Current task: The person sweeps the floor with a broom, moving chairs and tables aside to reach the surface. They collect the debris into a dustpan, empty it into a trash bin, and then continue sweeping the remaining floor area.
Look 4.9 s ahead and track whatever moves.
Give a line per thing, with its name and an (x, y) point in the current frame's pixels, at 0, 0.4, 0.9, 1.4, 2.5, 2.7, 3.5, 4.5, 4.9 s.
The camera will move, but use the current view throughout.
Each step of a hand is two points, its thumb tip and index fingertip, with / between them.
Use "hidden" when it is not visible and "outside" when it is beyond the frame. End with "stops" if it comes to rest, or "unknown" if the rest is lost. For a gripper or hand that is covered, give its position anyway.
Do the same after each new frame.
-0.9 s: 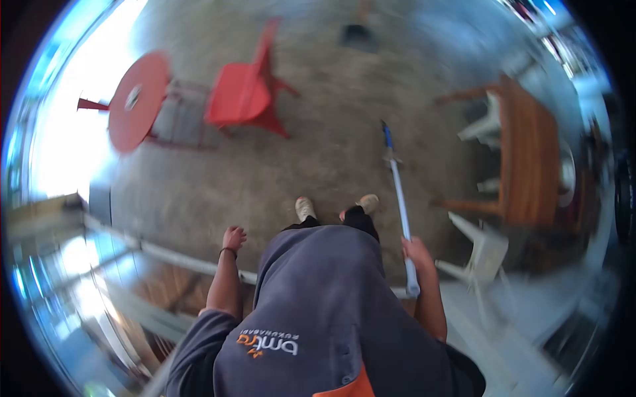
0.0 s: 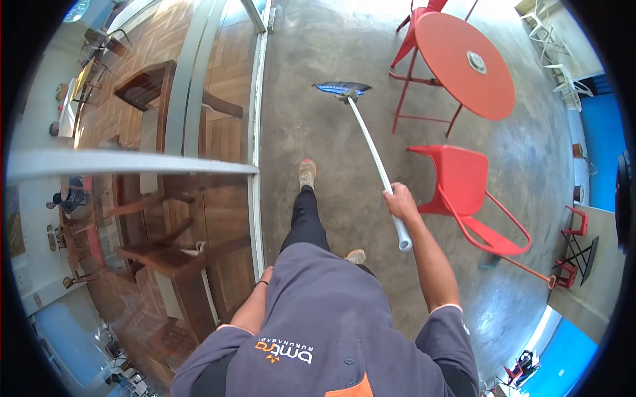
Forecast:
blue broom with white handle: (373, 149) (328, 58) (357, 158) (377, 215) (396, 274) (413, 293) (285, 262) (434, 329) (338, 306)
left hand: (275, 266)/(274, 269) (239, 184)/(240, 184) (246, 201)/(247, 200) (253, 255)/(252, 255) (267, 288)/(267, 286) (273, 292)/(272, 289) (247, 324)/(249, 323) (306, 307)/(303, 304) (269, 313)/(266, 308)
right hand: (385, 190)/(390, 193) (335, 79)/(333, 85) (377, 210)/(377, 224) (404, 287)/(407, 294) (417, 324)/(420, 327) (427, 335)/(429, 334) (310, 292)/(314, 293) (436, 358)/(437, 361) (362, 334)/(364, 331)

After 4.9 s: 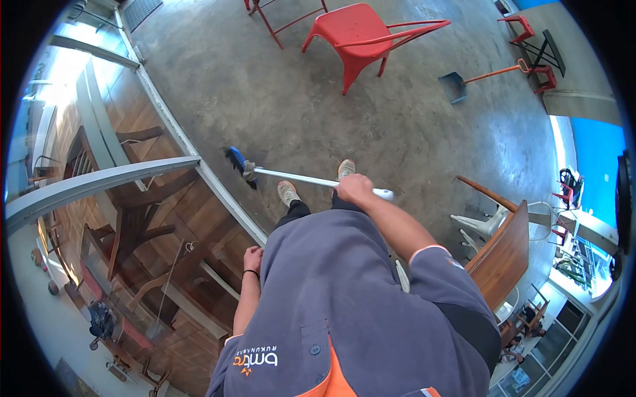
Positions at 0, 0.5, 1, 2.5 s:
blue broom with white handle: (296, 178) (404, 152) (472, 188) (477, 204)
left hand: (261, 247)/(258, 246) (272, 243)/(269, 240) (314, 179)/(308, 177) (511, 67)/(512, 61)
right hand: (345, 191)/(348, 188) (439, 174)/(443, 175) (477, 226)/(473, 234) (471, 225)/(461, 234)

